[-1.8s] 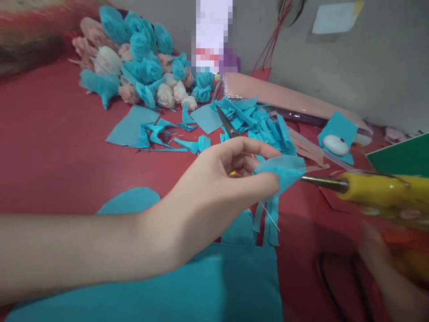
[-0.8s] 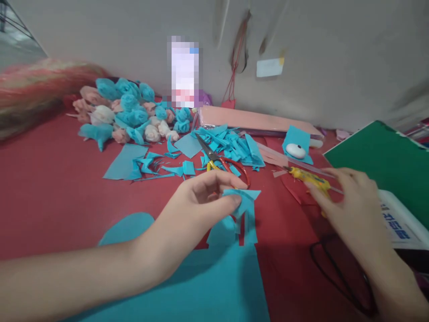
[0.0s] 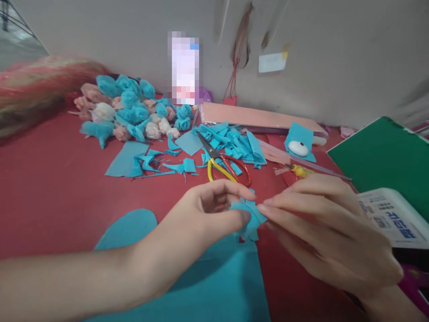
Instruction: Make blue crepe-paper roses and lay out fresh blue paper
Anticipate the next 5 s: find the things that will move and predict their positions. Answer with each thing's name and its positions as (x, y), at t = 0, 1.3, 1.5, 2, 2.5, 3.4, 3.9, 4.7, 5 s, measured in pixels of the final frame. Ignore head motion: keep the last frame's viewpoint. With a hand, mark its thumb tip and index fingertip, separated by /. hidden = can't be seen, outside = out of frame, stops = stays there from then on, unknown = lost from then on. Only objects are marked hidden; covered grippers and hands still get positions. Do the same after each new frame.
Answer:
blue crepe-paper rose: (249, 216) (250, 211) (249, 209) (254, 202) (251, 216) (261, 224) (262, 231) (256, 233) (255, 241)
left hand: (252, 211)/(253, 199) (249, 210)/(250, 197) (245, 210)/(251, 199) (254, 195)/(258, 190) (256, 219)/(261, 203) (242, 219)/(267, 204) (253, 232)/(267, 216) (259, 255)/(275, 220) (251, 248)/(278, 229)
right hand: (276, 212)/(260, 214) (277, 212)/(270, 187) (266, 209)/(264, 210) (259, 208)/(261, 209) (266, 219)/(249, 212) (241, 224)/(243, 229) (241, 224)/(241, 234) (243, 229)/(238, 237) (241, 236)/(236, 241)

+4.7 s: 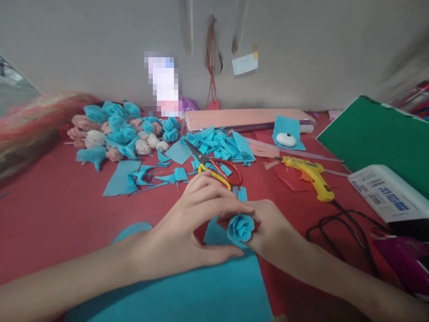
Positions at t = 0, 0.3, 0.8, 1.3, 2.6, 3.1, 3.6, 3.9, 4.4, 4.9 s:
blue crepe-paper rose: (241, 229) (241, 237) (230, 232) (226, 222) (233, 229) (245, 218) (239, 226) (243, 229) (248, 231) (245, 236)
left hand: (242, 249)/(252, 214) (235, 243)/(254, 222) (235, 240)/(250, 219) (233, 233)/(244, 215) (229, 230)/(244, 218) (234, 232)/(243, 199) (231, 229)/(244, 210) (229, 224)/(242, 218) (231, 220)/(243, 220) (233, 229)/(241, 217)
right hand: (231, 227)/(228, 235) (231, 234)/(226, 239) (224, 240)/(227, 241) (226, 235)/(230, 236) (230, 221)/(229, 226) (223, 220)/(224, 220) (228, 227)/(224, 227) (229, 226)/(228, 233) (237, 227)/(225, 206) (234, 231)/(224, 194)

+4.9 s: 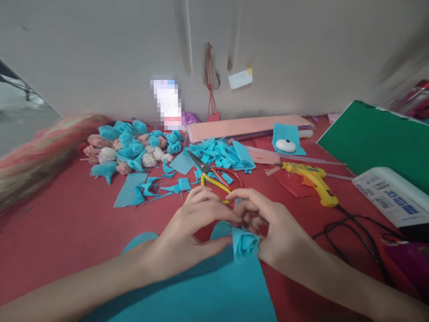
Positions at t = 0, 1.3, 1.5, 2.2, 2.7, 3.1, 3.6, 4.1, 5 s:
blue crepe-paper rose: (245, 243) (231, 225) (235, 228) (237, 233) (238, 234) (237, 236) (234, 235) (232, 235) (228, 241)
left hand: (234, 236)/(241, 224) (224, 230)/(238, 222) (227, 234)/(242, 224) (231, 239)/(245, 227) (228, 242)/(242, 233) (231, 243)/(243, 237) (229, 243)/(244, 237) (232, 241)/(245, 232) (227, 242)/(248, 236)
right hand: (236, 238)/(225, 202) (255, 224)/(245, 227) (257, 226)/(243, 231) (264, 232)/(255, 238) (292, 250)/(280, 245) (271, 242)/(256, 250) (263, 244)/(246, 255) (252, 255)/(237, 234) (258, 248)/(242, 245)

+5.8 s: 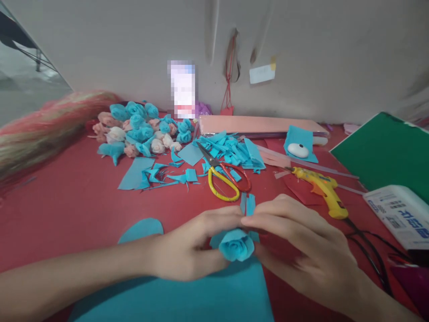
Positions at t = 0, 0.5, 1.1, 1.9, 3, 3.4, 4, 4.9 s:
blue crepe-paper rose: (237, 245) (238, 235) (238, 232) (227, 238) (223, 231) (220, 233) (232, 254) (253, 240)
left hand: (239, 247)/(259, 253) (239, 239)/(244, 242) (236, 240)/(237, 241) (239, 242)/(233, 244) (244, 243)/(233, 237) (252, 250)/(231, 240) (266, 296)/(248, 270) (276, 308)/(273, 223)
right hand: (255, 240)/(242, 226) (252, 238)/(238, 226) (247, 252)/(237, 231) (242, 260)/(229, 240) (233, 247)/(233, 218) (244, 226)/(235, 216) (226, 244)/(233, 259) (222, 250)/(235, 256)

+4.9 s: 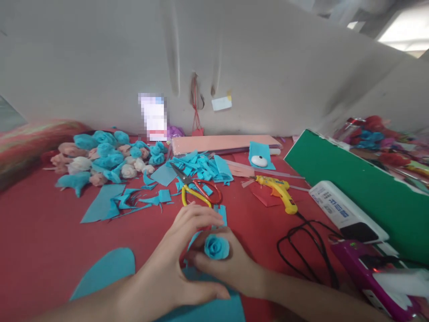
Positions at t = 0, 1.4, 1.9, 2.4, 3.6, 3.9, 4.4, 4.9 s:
blue crepe-paper rose: (217, 247) (225, 256) (239, 254) (235, 262) (210, 230) (203, 218) (206, 230) (204, 245)
left hand: (230, 299)/(225, 227) (210, 265)/(224, 242) (207, 264)/(221, 246) (221, 273)/(229, 239) (205, 230)/(212, 230) (199, 215)/(205, 219) (209, 253)/(211, 226) (208, 251)/(214, 232)
right hand: (189, 262)/(201, 265) (204, 251)/(213, 256) (209, 246)/(229, 259) (204, 251)/(227, 267) (188, 284)/(189, 242) (200, 241)/(194, 246) (200, 243)/(191, 241) (200, 246)/(192, 241)

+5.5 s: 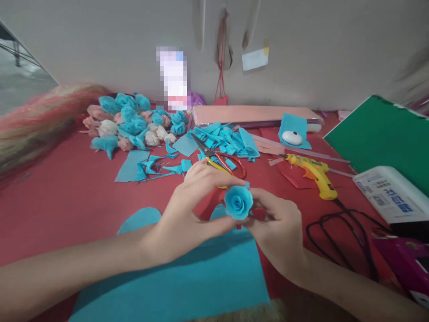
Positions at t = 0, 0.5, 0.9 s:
blue crepe-paper rose: (239, 202) (231, 188) (220, 169)
left hand: (242, 215)/(249, 188) (230, 200)/(237, 176) (225, 184)/(222, 162)
right hand: (233, 206)/(227, 203) (234, 203)/(227, 198) (224, 220)/(222, 211)

